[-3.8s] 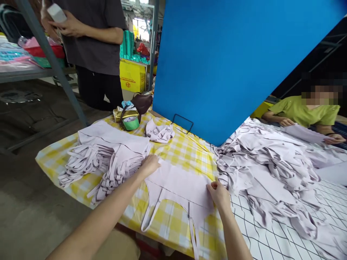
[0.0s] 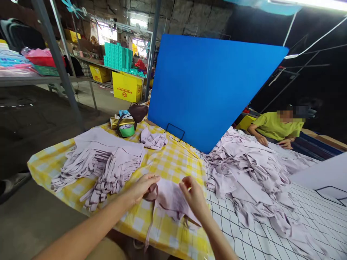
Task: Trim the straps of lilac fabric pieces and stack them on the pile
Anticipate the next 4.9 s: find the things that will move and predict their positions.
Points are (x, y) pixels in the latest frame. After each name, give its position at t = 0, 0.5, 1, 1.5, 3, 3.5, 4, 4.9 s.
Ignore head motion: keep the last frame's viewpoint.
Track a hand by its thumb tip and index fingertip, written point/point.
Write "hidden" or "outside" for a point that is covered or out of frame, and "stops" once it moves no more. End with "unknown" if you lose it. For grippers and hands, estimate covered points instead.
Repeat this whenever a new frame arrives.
lilac fabric piece with straps: (171, 200) (177, 201) (166, 205) (164, 204) (179, 208) (214, 218) (181, 220) (172, 200)
right hand: (181, 182)/(182, 182) (162, 200)/(167, 192) (200, 179)/(200, 183) (183, 210)/(186, 211) (217, 231)/(212, 227) unknown

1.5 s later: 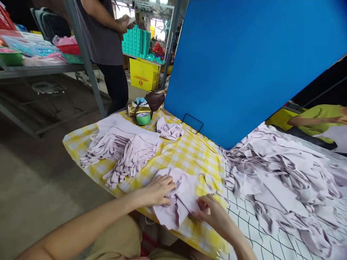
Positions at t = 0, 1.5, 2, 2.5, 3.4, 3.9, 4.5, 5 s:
lilac fabric piece with straps: (178, 195) (196, 204) (246, 229) (199, 218) (186, 193) (185, 183) (183, 184) (180, 184)
left hand: (172, 201)/(175, 190) (164, 167)/(170, 166) (162, 135)/(177, 138) (169, 163)/(166, 165) (166, 167)/(168, 162) (163, 163)/(170, 155) (162, 171)/(171, 167) (154, 166)/(160, 163)
right hand: (197, 204)/(200, 206) (241, 238)/(234, 232) unknown

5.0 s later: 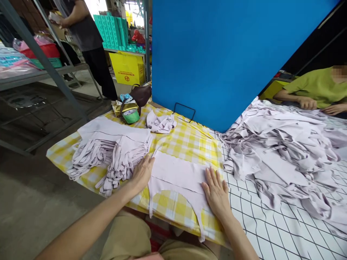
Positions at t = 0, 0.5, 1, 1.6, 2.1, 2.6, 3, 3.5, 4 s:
left hand: (149, 165)/(156, 160) (153, 161)/(155, 152) (151, 167)/(157, 161) (162, 171)/(164, 157) (208, 209)/(213, 193) stops
right hand: (204, 181)/(204, 169) (215, 176)/(215, 170) (211, 172)/(211, 176) (215, 191)/(214, 183) (196, 245)/(194, 239) outside (200, 245)/(200, 235) outside unknown

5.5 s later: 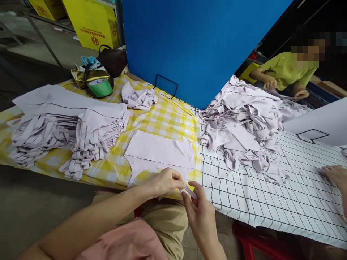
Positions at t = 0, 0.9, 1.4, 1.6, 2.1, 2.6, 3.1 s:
left hand: (183, 186)/(182, 190) (173, 162)/(173, 164) (174, 160)/(176, 161) (174, 160)/(176, 161) (174, 160)/(174, 162) (174, 161)/(174, 163) (178, 160)/(182, 155)
right hand: (187, 192)/(185, 187) (183, 164)/(179, 167) (184, 162)/(180, 165) (185, 162)/(180, 165) (181, 161)/(177, 163) (180, 163)/(177, 166) (191, 197)/(187, 205)

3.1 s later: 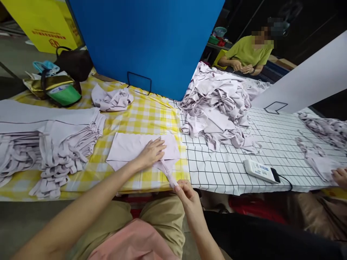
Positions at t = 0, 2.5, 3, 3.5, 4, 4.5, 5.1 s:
lilac fabric piece with straps: (143, 151) (143, 153) (127, 154) (131, 152) (124, 152) (128, 150) (136, 151)
left hand: (163, 153)/(167, 148) (126, 165)/(130, 153) (125, 166)/(130, 152) (125, 165)/(131, 153) (120, 159)/(122, 162) (118, 163)/(118, 166) (124, 163)/(125, 163)

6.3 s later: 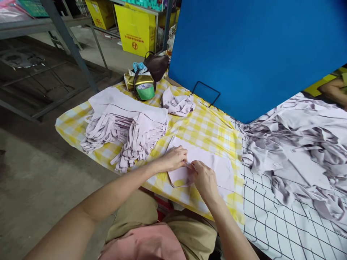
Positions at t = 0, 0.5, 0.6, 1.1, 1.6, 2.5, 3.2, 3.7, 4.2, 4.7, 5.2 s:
lilac fabric piece with straps: (200, 163) (200, 164) (200, 164) (200, 167) (200, 166) (198, 164) (200, 166) (201, 165) (173, 136) (133, 111) (132, 106)
left hand: (188, 165)/(186, 165) (186, 165)/(185, 166) (185, 168)/(185, 168) (181, 163)/(184, 167) (183, 173)/(191, 160) (201, 184)/(211, 174) (179, 147)/(176, 140) (175, 141)/(174, 144) (92, 82)/(92, 92) (103, 83)/(102, 87) unknown
right hand: (195, 167)/(190, 170) (189, 165)/(188, 169) (188, 171)/(188, 179) (171, 208)/(167, 204) (173, 205)/(169, 206) (216, 227)/(212, 228) (241, 191)/(239, 197) (234, 165)/(240, 171) (244, 138)/(226, 132) (163, 104)/(168, 109) (182, 121)/(182, 118)

